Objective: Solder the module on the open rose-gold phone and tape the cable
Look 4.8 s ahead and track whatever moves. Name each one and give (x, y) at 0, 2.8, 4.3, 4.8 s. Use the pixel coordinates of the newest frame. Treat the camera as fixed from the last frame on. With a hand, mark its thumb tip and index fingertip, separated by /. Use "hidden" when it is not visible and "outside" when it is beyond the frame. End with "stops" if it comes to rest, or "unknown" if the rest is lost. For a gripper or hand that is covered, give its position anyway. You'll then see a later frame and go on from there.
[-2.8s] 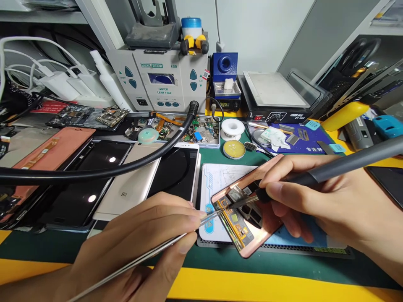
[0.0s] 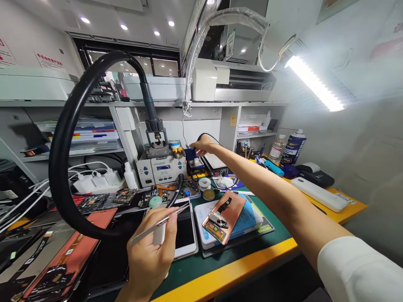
soldering iron: (197, 144) (194, 153) stops
metal tweezers: (161, 223) (147, 212) (152, 213) (153, 213)
left hand: (178, 219)/(174, 210) (169, 208)/(165, 198) (175, 209)/(170, 200) (175, 209)/(171, 201)

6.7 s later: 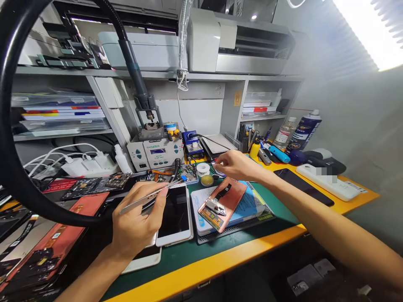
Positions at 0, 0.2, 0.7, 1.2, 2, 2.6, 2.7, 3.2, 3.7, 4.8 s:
metal tweezers: (148, 198) (152, 193) (232, 159) (265, 154) (252, 168) (240, 166) (237, 166) (245, 164) (243, 176) (242, 177)
left hand: (171, 196)/(166, 185) (174, 197)/(170, 183) (232, 180)/(221, 169) (209, 226)/(214, 195) (210, 224)/(216, 195) (230, 218)/(222, 197) (226, 219)/(223, 196) (213, 211)/(219, 197) (222, 202)/(219, 210) (222, 217)/(229, 218)
right hand: (212, 170)/(215, 166) (213, 172)/(212, 172) (224, 171)/(232, 180) (247, 151)/(247, 148) (236, 167)/(234, 167) (226, 166)/(224, 167) (221, 166)/(221, 168) (226, 166)/(222, 169) (226, 174)/(221, 178) (226, 175)/(219, 178)

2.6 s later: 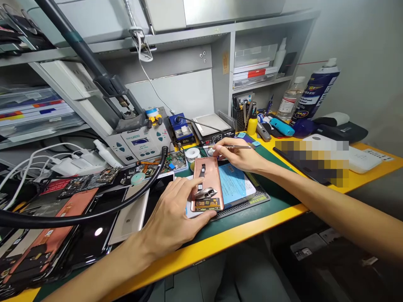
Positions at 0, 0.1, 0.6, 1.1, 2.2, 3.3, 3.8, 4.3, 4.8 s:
metal tweezers: (229, 147) (226, 146) (231, 144) (229, 158) (229, 159) (232, 157) (239, 153) (224, 147) (222, 147)
left hand: (213, 205)/(206, 183) (210, 206)/(206, 183) (195, 200)/(200, 184) (206, 189)/(203, 197) (204, 205)/(212, 206) (195, 214)/(201, 202) (192, 217)/(201, 207) (193, 216)/(202, 210) (191, 218)/(202, 206)
right hand: (212, 149)/(212, 150) (207, 150)/(209, 151) (208, 149)/(206, 152) (209, 158)/(205, 163) (210, 160)/(204, 163) (210, 158)/(204, 162) (210, 155)/(207, 159) (210, 161)/(208, 161) (214, 148)/(222, 163)

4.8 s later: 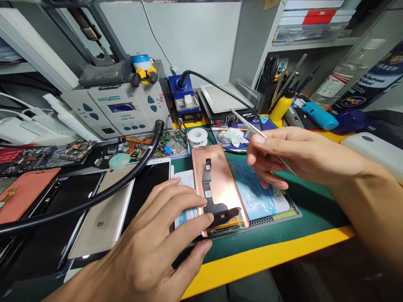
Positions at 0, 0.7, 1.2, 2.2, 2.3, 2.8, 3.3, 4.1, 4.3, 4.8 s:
metal tweezers: (263, 139) (300, 139) (290, 127) (261, 174) (262, 174) (265, 171) (261, 171) (265, 169) (264, 168) (266, 173)
left hand: (192, 234)/(211, 224) (192, 233)/(212, 223) (196, 234)/(213, 222) (199, 234)/(215, 219) (200, 234)/(216, 219) (200, 235)/(216, 220) (208, 250)/(219, 226) (200, 236)/(216, 220) (199, 238)/(214, 222) (206, 243)/(220, 223)
right hand: (249, 138)/(254, 166) (270, 123)/(239, 139) (252, 125)/(246, 154) (234, 195)/(231, 202) (237, 198)/(234, 203) (240, 197)/(242, 201) (236, 195)/(241, 202) (238, 195)/(241, 199) (239, 192)/(238, 196) (240, 194)/(240, 206)

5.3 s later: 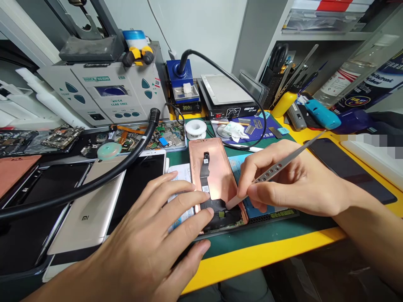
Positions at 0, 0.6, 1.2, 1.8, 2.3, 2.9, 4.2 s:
metal tweezers: (274, 169) (279, 168) (283, 166) (281, 168) (285, 165) (281, 166) (253, 165)
right hand: (244, 192)/(245, 209) (249, 191)/(253, 205) (255, 187)/(256, 203) (252, 194)/(255, 207) (258, 193)/(268, 206) (257, 195)/(266, 206) (222, 186)/(235, 204)

